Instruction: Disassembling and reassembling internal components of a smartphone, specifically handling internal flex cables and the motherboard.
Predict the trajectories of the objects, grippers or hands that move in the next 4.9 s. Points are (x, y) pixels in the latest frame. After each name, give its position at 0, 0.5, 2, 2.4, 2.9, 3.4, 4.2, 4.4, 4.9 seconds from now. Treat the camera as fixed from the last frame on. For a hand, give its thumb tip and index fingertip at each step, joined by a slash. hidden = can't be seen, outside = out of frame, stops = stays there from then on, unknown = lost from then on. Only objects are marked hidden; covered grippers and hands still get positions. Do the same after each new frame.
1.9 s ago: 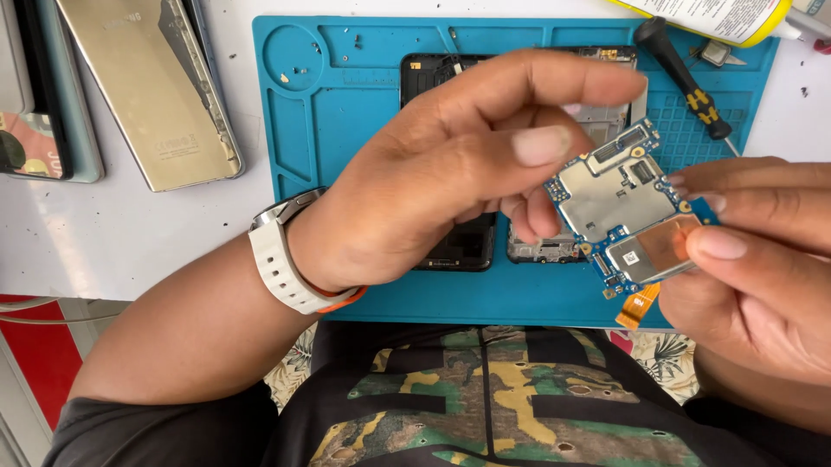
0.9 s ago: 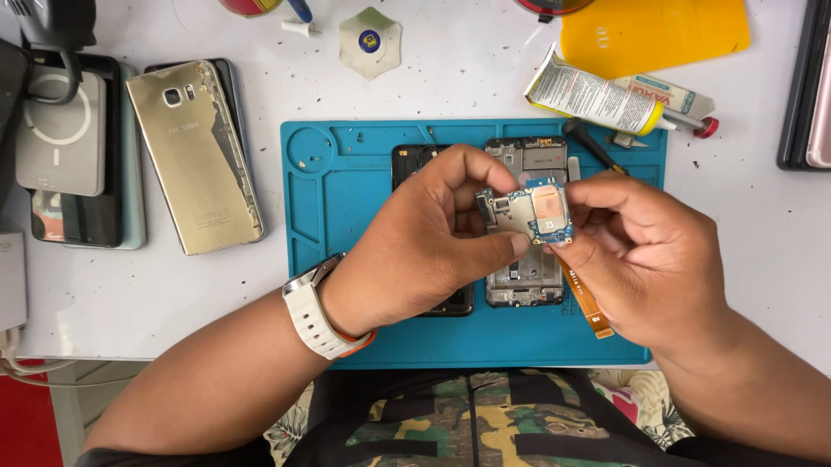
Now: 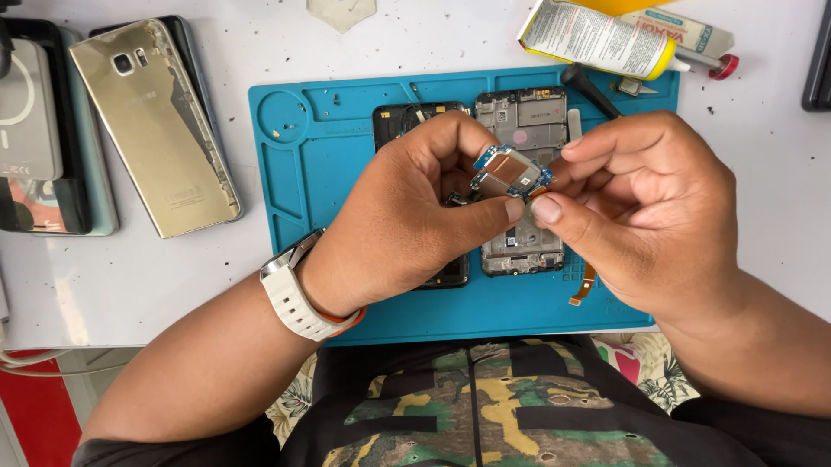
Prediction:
blue motherboard with metal shields: (506, 175) (510, 213) (502, 193) (500, 194) (495, 195) (494, 197) (503, 196) (502, 193) (466, 154)
long orange flex cable: (588, 270) (596, 267) (632, 207) (627, 209) (617, 212) (607, 213) (606, 202) (606, 209) (555, 167)
left hand: (524, 205)/(503, 179) (509, 190)/(538, 172) (518, 196)/(531, 162) (526, 204)/(536, 168) (520, 205)/(535, 176) (522, 207)/(539, 182) (526, 209)/(537, 181) (527, 206)/(539, 176) (485, 154)/(498, 132)
right hand: (538, 203)/(572, 153) (549, 193)/(560, 175) (550, 198)/(552, 184) (547, 193)/(553, 174) (540, 193)/(562, 170) (537, 195)/(563, 164) (540, 194)/(571, 155) (540, 192)/(575, 157) (561, 191)/(592, 145)

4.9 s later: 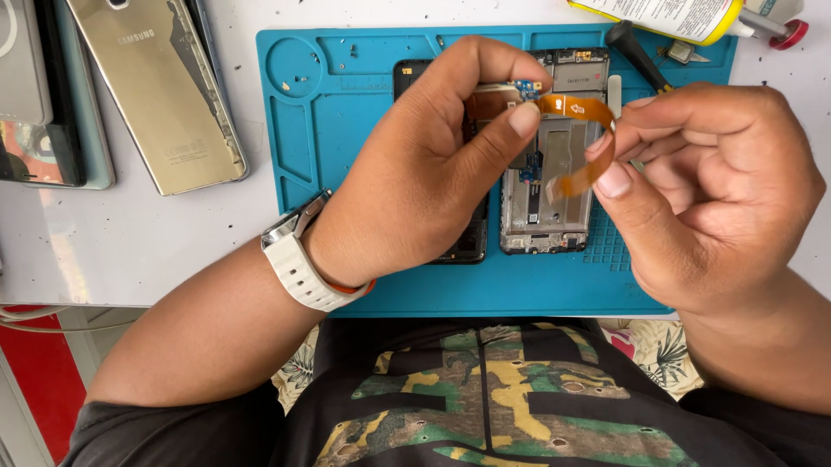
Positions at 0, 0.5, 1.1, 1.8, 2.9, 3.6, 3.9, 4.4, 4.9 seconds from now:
blue motherboard with metal shields: (509, 114) (502, 121) (518, 150) (481, 98) (622, 97) (602, 142) (596, 153) (591, 138) (591, 138)
long orange flex cable: (606, 135) (571, 166) (590, 189) (558, 160) (731, 33) (540, 171) (500, 213) (539, 230) (532, 232)
left hand: (533, 114)/(547, 90) (531, 125)/(542, 115) (511, 163)/(580, 85) (492, 104)/(512, 8) (484, 72)/(469, 12) (418, 83)/(416, 52) (408, 71)/(423, 52) (401, 76)/(421, 55) (492, 119)/(498, 91)
right hand: (605, 164)/(646, 113) (627, 153)/(654, 108) (601, 184)/(604, 129) (751, 135)/(626, 90) (632, 159)/(649, 149) (617, 149)/(657, 122) (606, 137)/(606, 93) (606, 129)/(633, 69) (607, 153)/(638, 71)

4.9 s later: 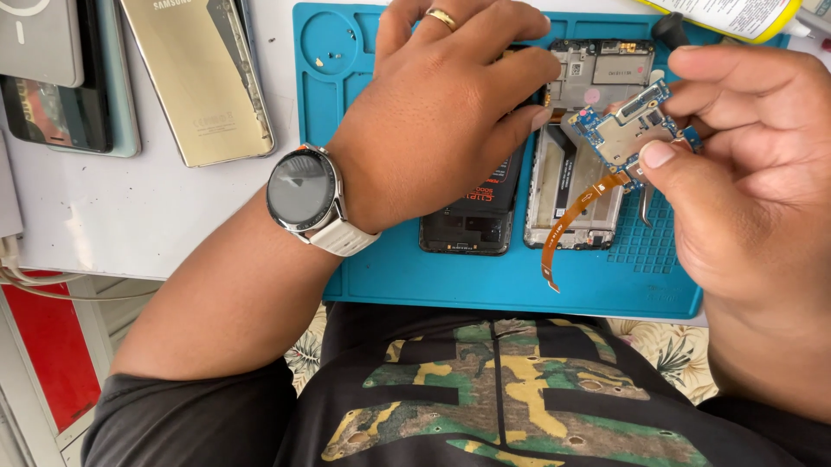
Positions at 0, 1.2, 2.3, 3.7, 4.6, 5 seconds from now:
blue motherboard with metal shields: (632, 132) (633, 139) (619, 159) (623, 161) (641, 150) (647, 154)
long orange flex cable: (562, 226) (567, 230) (577, 259) (569, 244) (573, 232) (574, 226)
square rear camera module: hidden (572, 64) (591, 142) (594, 149) (600, 143) (605, 146)
left hand: (532, 107)/(543, 77) (571, 89)/(586, 48) (589, 154)/(598, 105) (583, 150)/(607, 129) (606, 159)/(629, 127) (593, 146)/(630, 123)
right hand: (649, 148)/(690, 65) (655, 142)/(693, 70) (620, 159)/(630, 109) (602, 163)/(624, 123) (615, 157)/(644, 126) (615, 158)/(647, 128)

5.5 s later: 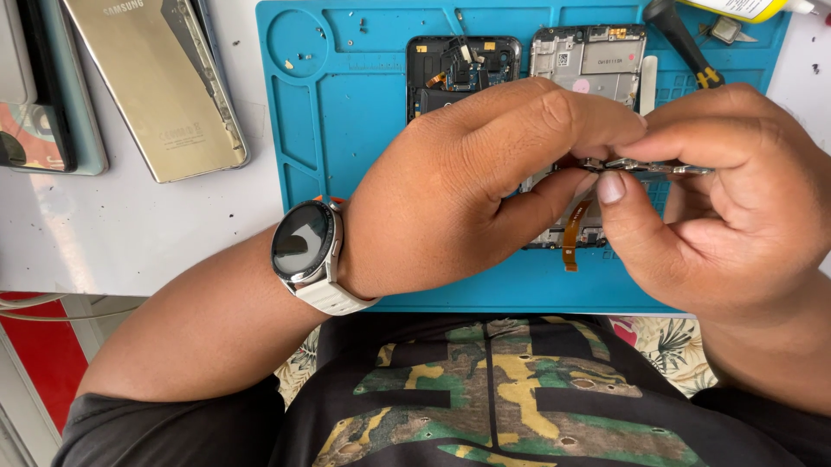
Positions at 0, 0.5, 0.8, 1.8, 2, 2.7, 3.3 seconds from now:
long orange flex cable: (571, 232) (576, 238) (574, 243) (572, 244) (583, 249) (580, 248) (571, 242)
square rear camera module: (592, 165) (594, 170) (600, 171) (619, 150) (618, 158) (617, 153) (621, 159)
small blue circuit board: (467, 71) (467, 71) (467, 71) (467, 71) (467, 71) (472, 88) (447, 28)
left hand: (584, 165)/(622, 139) (586, 170)/(612, 151) (593, 173)/(620, 147) (507, 34)/(511, 12) outside/(364, 36) (431, 88)/(448, 91) (432, 61)/(425, 35)
right hand: (605, 166)/(639, 140) (610, 177)/(644, 147) (615, 176)/(651, 141) (634, 159)/(679, 119) (636, 163)/(679, 123) (637, 160)/(678, 114) (642, 168)/(687, 122)

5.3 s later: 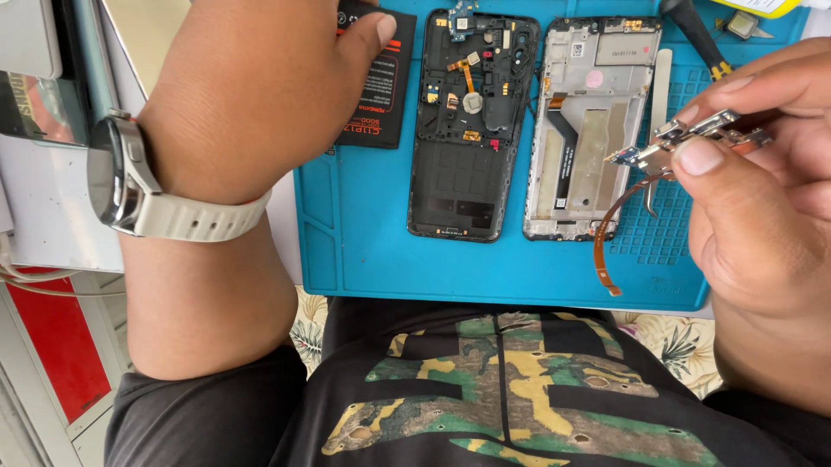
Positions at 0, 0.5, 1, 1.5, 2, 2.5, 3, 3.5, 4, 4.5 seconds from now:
blue motherboard with metal shields: (679, 143) (664, 142) (657, 146) (658, 150) (655, 154) (650, 157) (626, 151) (603, 158) (607, 159) (610, 159)
long orange flex cable: (602, 231) (592, 228) (581, 225) (586, 235) (584, 234) (586, 238) (583, 241) (574, 263) (567, 259) (575, 263)
square rear camera module: (670, 131) (647, 133) (641, 137) (640, 143) (636, 147) (629, 148) (604, 131) (579, 144) hidden hidden
tiny front camera module: (452, 100) (452, 100) hidden hidden hidden hidden (568, 75) (576, 93) (590, 117) (595, 136)
right hand: (698, 153)/(736, 98) (673, 146)/(708, 101) (665, 146)/(700, 103) (668, 151)/(700, 107) (664, 154)/(698, 110) (656, 155)/(694, 111) (633, 148)/(664, 91) (607, 163)/(633, 105) (609, 159)/(641, 111) (606, 164)/(637, 120)

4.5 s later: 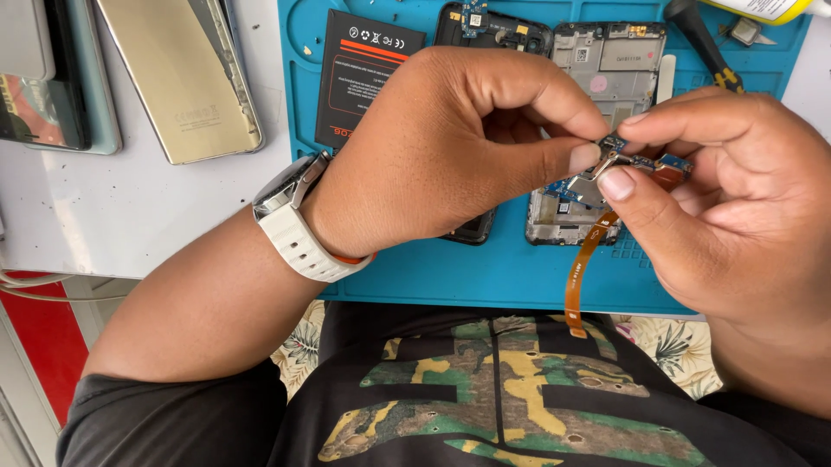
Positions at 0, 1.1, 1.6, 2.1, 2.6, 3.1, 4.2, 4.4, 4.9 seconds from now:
blue motherboard with metal shields: (614, 166) (639, 180) (640, 190) (639, 190) (630, 200) (645, 199) (626, 187) stops
long orange flex cable: (578, 270) (590, 255) (607, 283) (607, 286) (610, 284) (627, 293) (601, 278) (598, 278) (593, 273)
square rear camera module: hidden hidden hidden hidden (611, 194) (632, 184) (616, 169) stops
tiny front camera module: (602, 145) (617, 168) (623, 177) (622, 179) (622, 180) (647, 167) (631, 153) stops
left hand: (599, 148)/(608, 143) (621, 172)/(613, 182) (611, 174)/(615, 189) (614, 182)/(614, 188) outside (459, 54)/(465, 40) (446, 118)/(442, 113) (445, 106)/(439, 111) (449, 78)/(447, 85)
right hand: (610, 171)/(642, 127) (609, 166)/(633, 149) (616, 178)/(633, 164) (613, 182)/(632, 167) (641, 189)/(659, 154) (669, 178)/(684, 144) (657, 168)/(674, 131) (654, 171)/(673, 131) (652, 168)/(668, 129)

